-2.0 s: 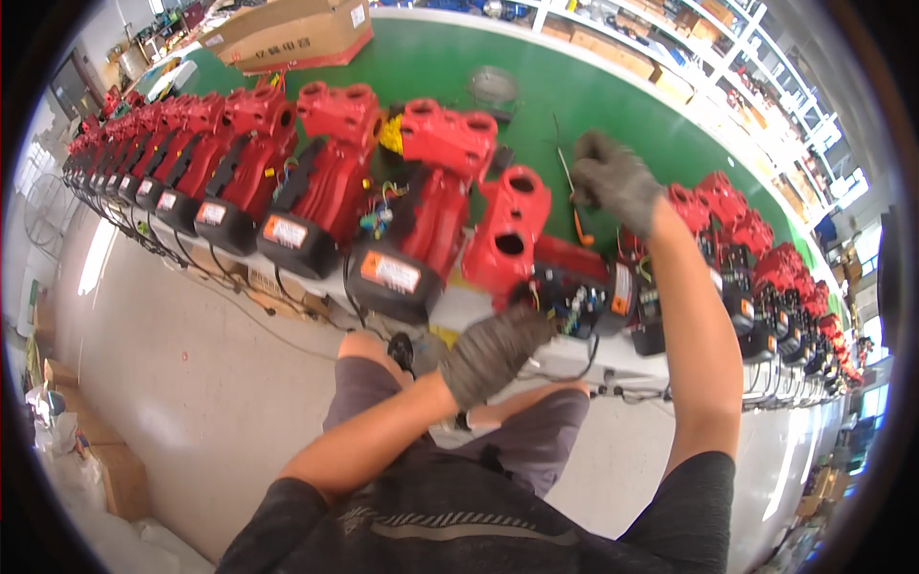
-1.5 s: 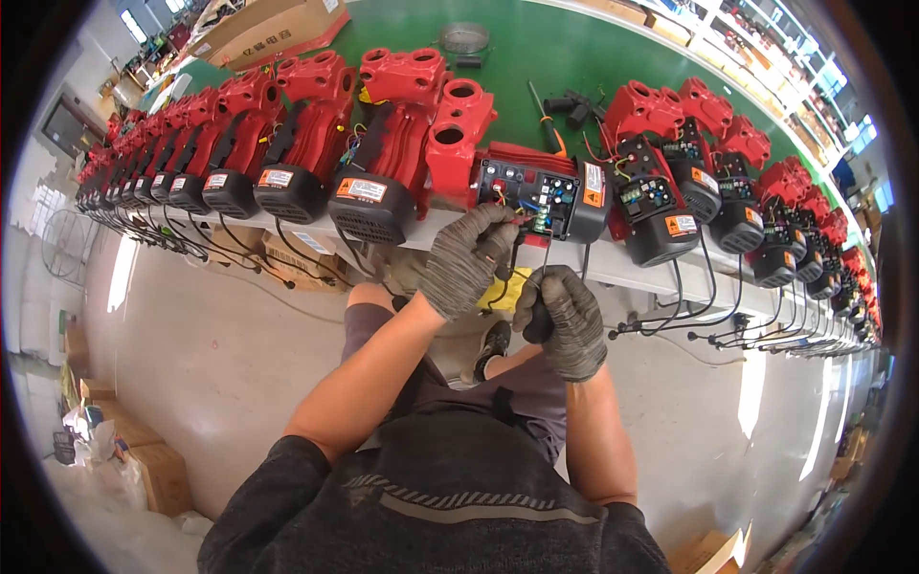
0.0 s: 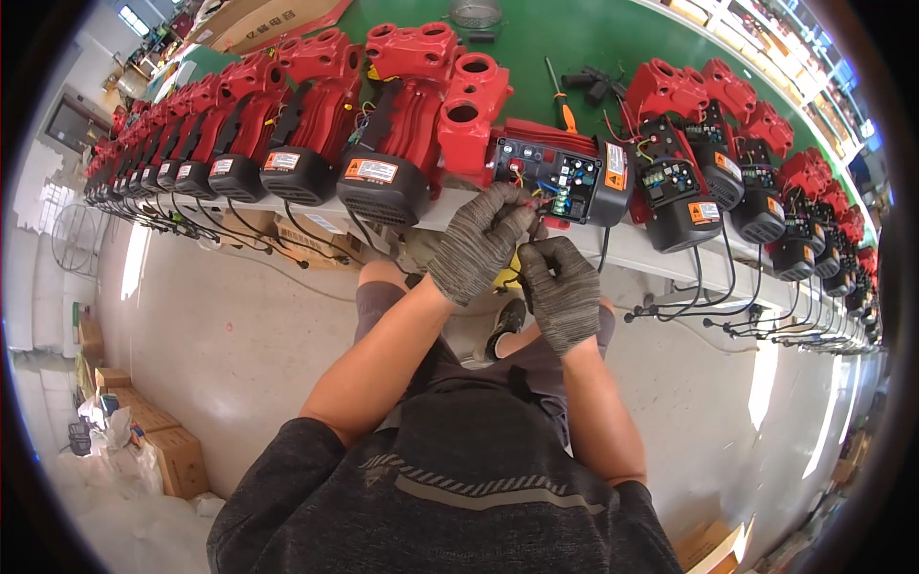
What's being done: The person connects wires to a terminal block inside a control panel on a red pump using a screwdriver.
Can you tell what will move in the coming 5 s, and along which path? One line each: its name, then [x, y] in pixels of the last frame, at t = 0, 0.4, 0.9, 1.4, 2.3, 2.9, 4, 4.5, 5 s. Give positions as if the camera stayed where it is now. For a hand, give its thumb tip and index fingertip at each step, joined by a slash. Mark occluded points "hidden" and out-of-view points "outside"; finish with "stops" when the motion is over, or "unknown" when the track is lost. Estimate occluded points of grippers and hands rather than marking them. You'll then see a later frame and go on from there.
small black sensor with cable: [528, 287] [518, 295] [514, 259] [517, 262] [520, 261] [518, 254] [509, 251] stops
left hand: [529, 212]/[534, 201] [530, 216]/[538, 211] [527, 216]/[531, 210] [530, 219]/[532, 209] [528, 233]/[533, 216] [519, 232]/[530, 216] [518, 230]/[521, 215] stops
right hand: [524, 251]/[528, 258] [524, 250]/[525, 256] [536, 242]/[549, 220] [535, 247]/[535, 236] [555, 243]/[546, 226] [543, 233]/[545, 224] [544, 230]/[549, 212] [547, 242]/[541, 222] [534, 235]/[543, 221]

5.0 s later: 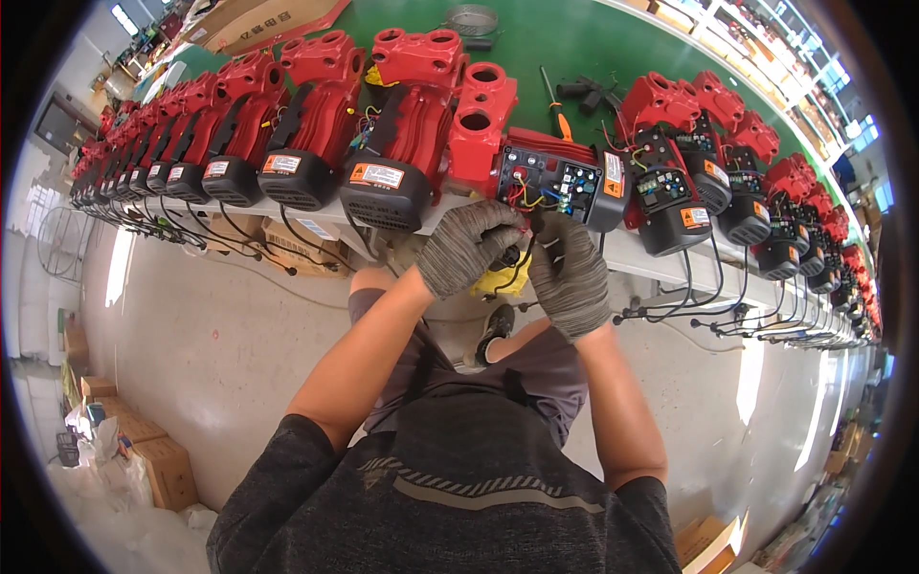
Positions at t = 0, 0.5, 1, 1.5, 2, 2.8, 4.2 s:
small black sensor with cable: [508, 257] [510, 258] [514, 258] [517, 260] [517, 255] [524, 250] [526, 246]
right hand: [535, 240]/[543, 227] [541, 251]/[533, 256] [545, 248]/[542, 231] [552, 246]/[545, 222] [544, 231]/[536, 246] [551, 238]/[549, 222] [556, 220]/[552, 222]

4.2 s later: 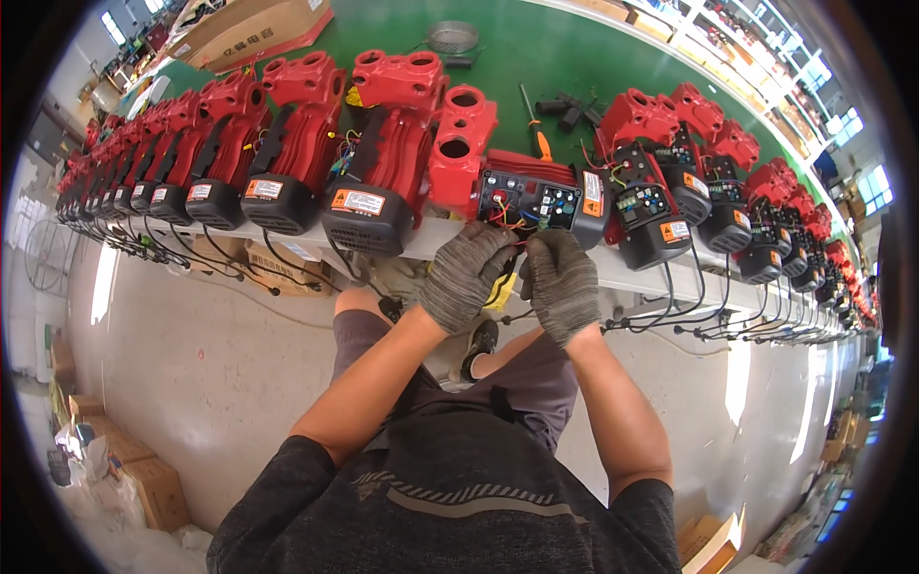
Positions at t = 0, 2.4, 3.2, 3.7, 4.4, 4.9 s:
screwdriver with orange and green handle: [534, 125] [636, 313] [575, 316] [584, 313] stops
left hand: [508, 252]/[514, 233] [523, 222]/[519, 206] [526, 220]/[525, 210] [527, 218]/[525, 212] [522, 212]/[519, 212] [519, 223]/[514, 218]
right hand: [536, 240]/[532, 242] [639, 344]/[673, 336] [574, 362]/[568, 336] [586, 366]/[582, 329] [576, 373]/[580, 337] [595, 377]/[583, 347]

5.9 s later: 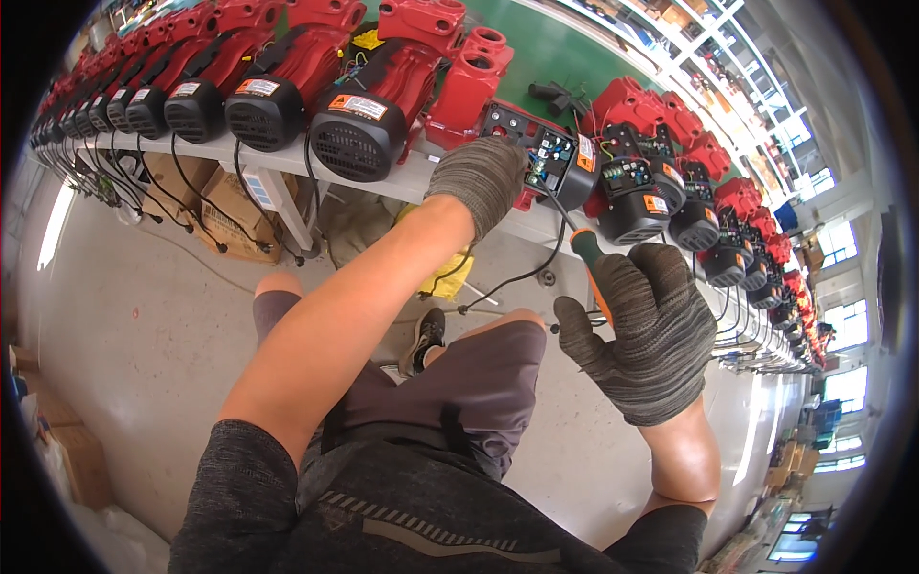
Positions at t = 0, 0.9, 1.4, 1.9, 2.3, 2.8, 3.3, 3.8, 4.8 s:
screwdriver with orange and green handle: [586, 245] [578, 245] [585, 241] [583, 247] [589, 239] [588, 239] [604, 255] [574, 261] [522, 270]
small black sensor with cable: [465, 258] [464, 259] [467, 256] [465, 260] [472, 253] [474, 246] [486, 217] [480, 212] [490, 214]
left hand: [516, 168]/[512, 168] [519, 169]/[512, 170] [510, 170]/[510, 168] [517, 171]/[517, 164] [512, 172]/[514, 165] [516, 172]/[517, 167] [512, 173]/[515, 163] [504, 180]/[511, 171] [503, 186]/[512, 167]
right hand: [588, 300]/[602, 248] [599, 298]/[595, 255] [597, 301]/[607, 264] [595, 300]/[604, 266] [588, 302]/[604, 253] [588, 296]/[603, 263] [661, 265]/[678, 232] [530, 197]/[538, 172] [522, 179]/[516, 187]

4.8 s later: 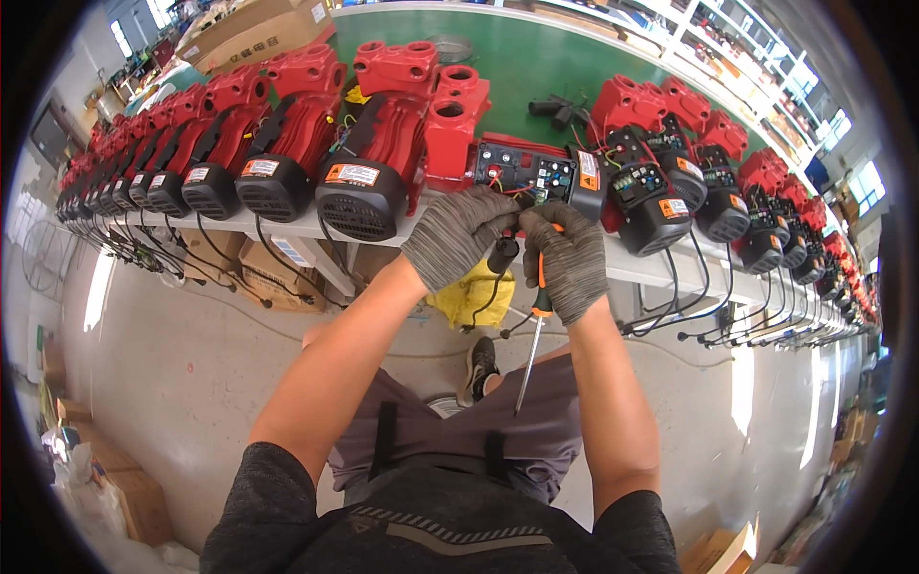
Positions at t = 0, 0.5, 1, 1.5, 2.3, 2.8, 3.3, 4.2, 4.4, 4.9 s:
screwdriver with orange and green handle: [541, 306] [557, 301] [562, 251] [565, 313] [562, 305] [579, 318] [646, 402] [623, 409] [607, 398] [648, 277]
small black sensor with cable: [503, 254] [501, 257] [501, 255] [500, 259] [501, 256] [503, 255] [501, 284] [506, 281] [505, 280] [487, 302]
left hand: [512, 223]/[518, 202] [507, 222]/[514, 208] [502, 222]/[514, 206] [522, 233]/[526, 219] [521, 219]/[521, 207] [508, 207]/[508, 201] [516, 206]/[510, 199] [521, 204]/[518, 194] [524, 204]/[521, 194] [532, 202]/[525, 203]
right hand: [527, 215]/[524, 223] [528, 219]/[525, 227] [544, 216]/[547, 207] [539, 215]/[536, 236] [537, 210]/[539, 216] [570, 230]/[570, 227] [689, 313]/[694, 290] [653, 363]/[666, 335] [621, 365]/[644, 337] [668, 311]/[710, 307]

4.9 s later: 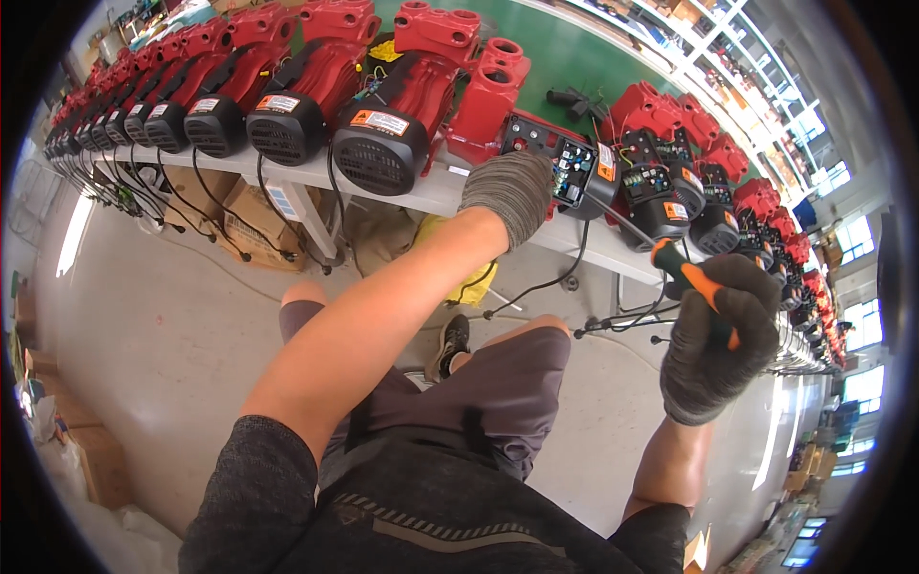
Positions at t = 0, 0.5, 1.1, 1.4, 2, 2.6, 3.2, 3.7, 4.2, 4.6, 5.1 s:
screwdriver with orange and green handle: [668, 258] [632, 239] [629, 240] [596, 233] [607, 235] [594, 241] [596, 229] [608, 240] [578, 242] [600, 223] [599, 224]
right hand: [681, 292]/[721, 291] [650, 269]/[676, 261] [646, 274]/[665, 268] [607, 292]/[609, 261] [639, 298]/[639, 240] [614, 320]/[612, 265] [628, 307]/[617, 230] [639, 305]/[623, 258] [590, 300]/[587, 232] [626, 258]/[615, 217] [616, 229]/[609, 217]

